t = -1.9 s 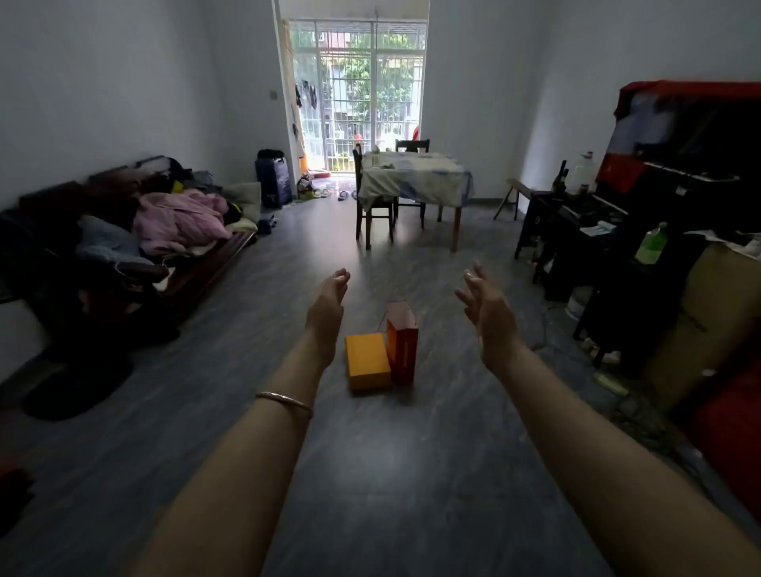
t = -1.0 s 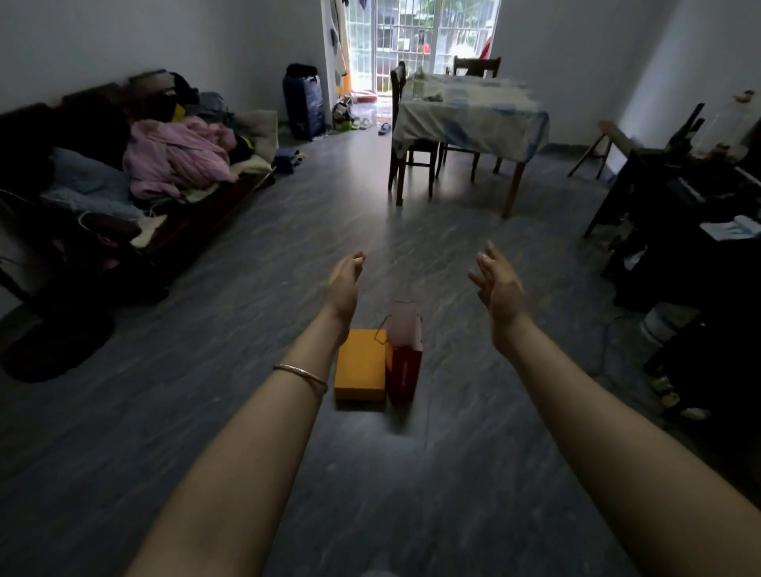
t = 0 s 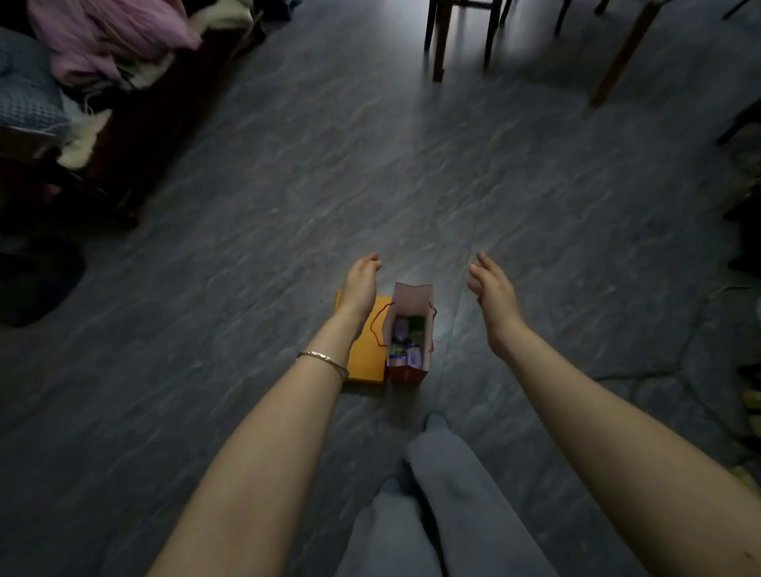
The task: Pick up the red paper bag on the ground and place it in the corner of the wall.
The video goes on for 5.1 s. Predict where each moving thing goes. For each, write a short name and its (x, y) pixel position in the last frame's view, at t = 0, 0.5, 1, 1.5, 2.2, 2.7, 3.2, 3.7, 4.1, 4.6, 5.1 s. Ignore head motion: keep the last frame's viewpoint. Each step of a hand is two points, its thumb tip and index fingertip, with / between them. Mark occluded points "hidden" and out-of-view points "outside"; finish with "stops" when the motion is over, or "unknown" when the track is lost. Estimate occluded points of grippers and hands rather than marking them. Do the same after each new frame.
red paper bag: (410, 334) (410, 334) (415, 341) (421, 341) (386, 225) (469, 208) (713, 532) outside hidden hidden hidden
left hand: (374, 263)/(376, 254) (387, 280)/(384, 275) (394, 310)/(387, 301) (385, 323)/(389, 310) (332, 206)/(335, 196) (415, 134)/(420, 126) outside unknown
right hand: (470, 268)/(478, 254) (441, 293)/(448, 281) (421, 319)/(429, 306) (437, 323)/(436, 306) (417, 208)/(409, 177) (527, 194)/(535, 140) outside unknown

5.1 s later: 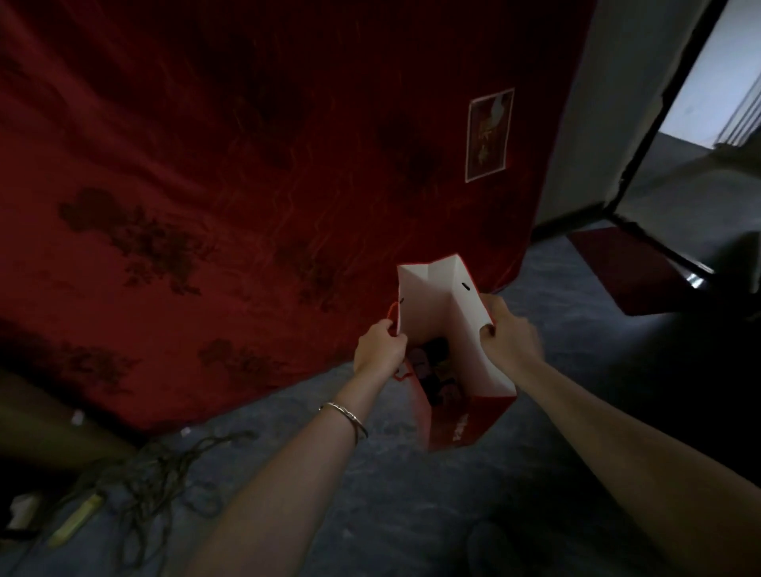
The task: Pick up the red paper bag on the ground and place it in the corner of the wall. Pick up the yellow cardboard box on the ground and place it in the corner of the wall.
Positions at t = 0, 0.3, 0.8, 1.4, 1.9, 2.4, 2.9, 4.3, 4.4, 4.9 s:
red paper bag: (449, 352) (477, 304) (476, 289) (466, 316) (465, 319) (463, 320) (463, 320) hidden hidden hidden
left hand: (406, 333)/(405, 330) (443, 289)/(441, 287) (450, 277)/(449, 274) (449, 305)/(447, 303) (452, 307)/(447, 306) (440, 245)/(428, 244) (367, 176)/(347, 165) unknown
right hand: (489, 327)/(482, 294) (514, 277)/(507, 251) (504, 270)/(501, 250) (485, 302)/(482, 288) (485, 303)/(480, 293) (482, 248)/(475, 235) (427, 147)/(419, 122) unknown

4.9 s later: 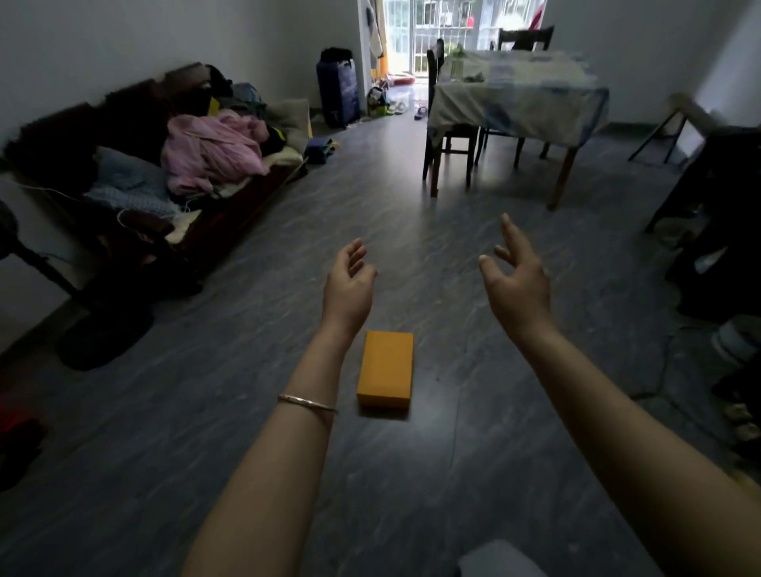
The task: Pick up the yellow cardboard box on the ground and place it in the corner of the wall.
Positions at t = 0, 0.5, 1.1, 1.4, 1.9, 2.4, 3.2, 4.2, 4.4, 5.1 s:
yellow cardboard box: (386, 369) (386, 369) (386, 369) (386, 369) (386, 369) (386, 369) (393, 365) (311, 262) (286, 243) outside
left hand: (368, 265)/(358, 240) (362, 231)/(349, 220) (367, 252)/(352, 251) (354, 265)/(340, 266) (361, 321)/(350, 323) (382, 367)/(367, 379) (390, 376)/(374, 398) (319, 274)/(283, 312) (295, 259)/(254, 308) outside
right hand: (483, 255)/(508, 214) (435, 198)/(441, 171) (408, 198)/(400, 180) (387, 215)/(377, 201) (375, 274)/(363, 266) (390, 333)/(378, 326) (390, 342)/(380, 328) (318, 218)/(296, 197) (295, 189)/(266, 168) (268, 434)/(116, 399)

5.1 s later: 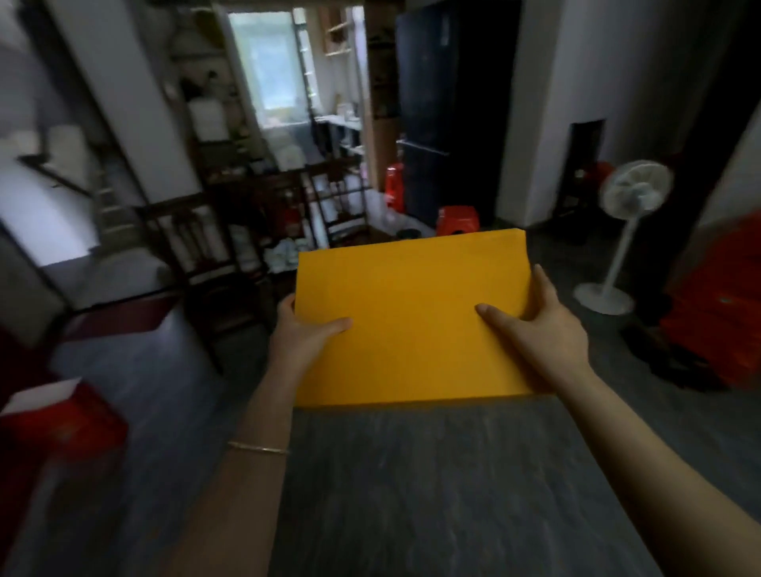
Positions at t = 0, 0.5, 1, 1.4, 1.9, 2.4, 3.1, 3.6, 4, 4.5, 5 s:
yellow cardboard box: (416, 321) (218, 295) (105, 318) (54, 331) (18, 353) (8, 417) (54, 492) (71, 495) stops
left hand: (351, 312)/(295, 291) (165, 304)/(98, 311) (49, 338)/outside (1, 349)/outside outside outside (39, 519)/(10, 555) (54, 513)/(31, 548) outside outside outside
right hand: (484, 303)/(540, 261) (257, 261)/(284, 234) (140, 285)/(164, 261) (87, 301)/(108, 279) (46, 327)/(65, 309) (33, 389)/(49, 372) (76, 465)/(67, 459) (88, 470)/(98, 464) (34, 450)/(44, 438) outside outside

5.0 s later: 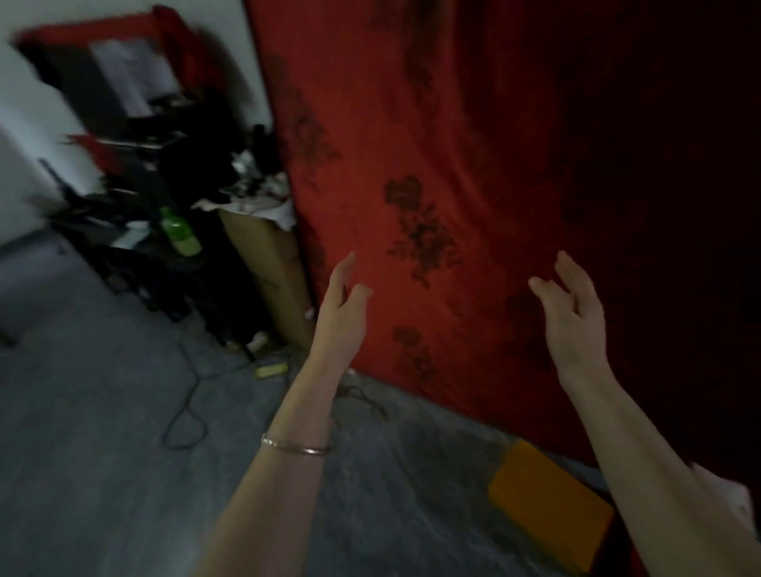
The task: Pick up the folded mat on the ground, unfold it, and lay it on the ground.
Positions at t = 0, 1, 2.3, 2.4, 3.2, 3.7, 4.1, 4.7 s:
left hand: (366, 286)/(363, 253) outside outside outside outside outside outside outside
right hand: (535, 277)/(561, 249) outside outside outside outside outside outside outside

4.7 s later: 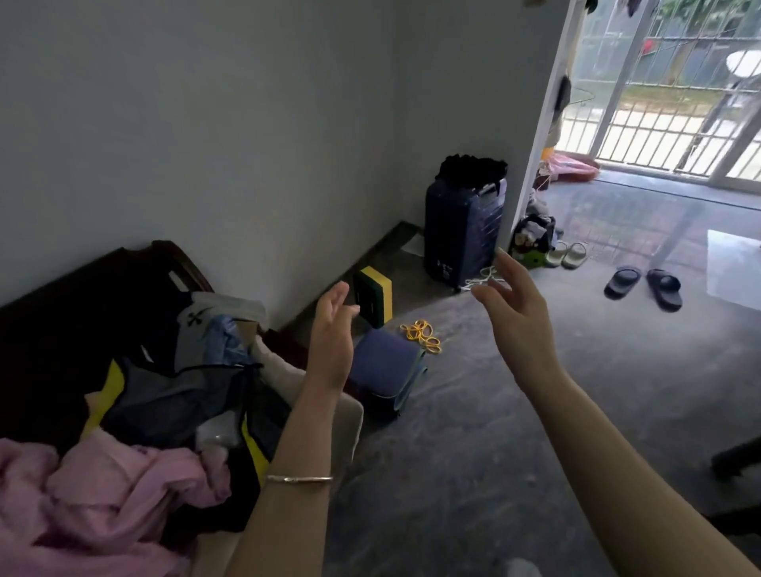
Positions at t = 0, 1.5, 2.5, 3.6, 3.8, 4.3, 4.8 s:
folded blue mat with green edge: (385, 370) (385, 370) (384, 372) (383, 364) (373, 338) (358, 261) (360, 210)
left hand: (349, 298)/(343, 277) (348, 273)/(338, 274) (368, 378)/(354, 399) (364, 371)/(355, 383) (355, 345)/(346, 354) (335, 263)/(319, 285) (333, 220)/(309, 251)
right hand: (477, 283)/(496, 244) (380, 249)/(378, 239) (389, 349)/(395, 341) (388, 340)/(392, 334) (381, 314)/(383, 307) (368, 235)/(364, 223) (360, 177)/(346, 160)

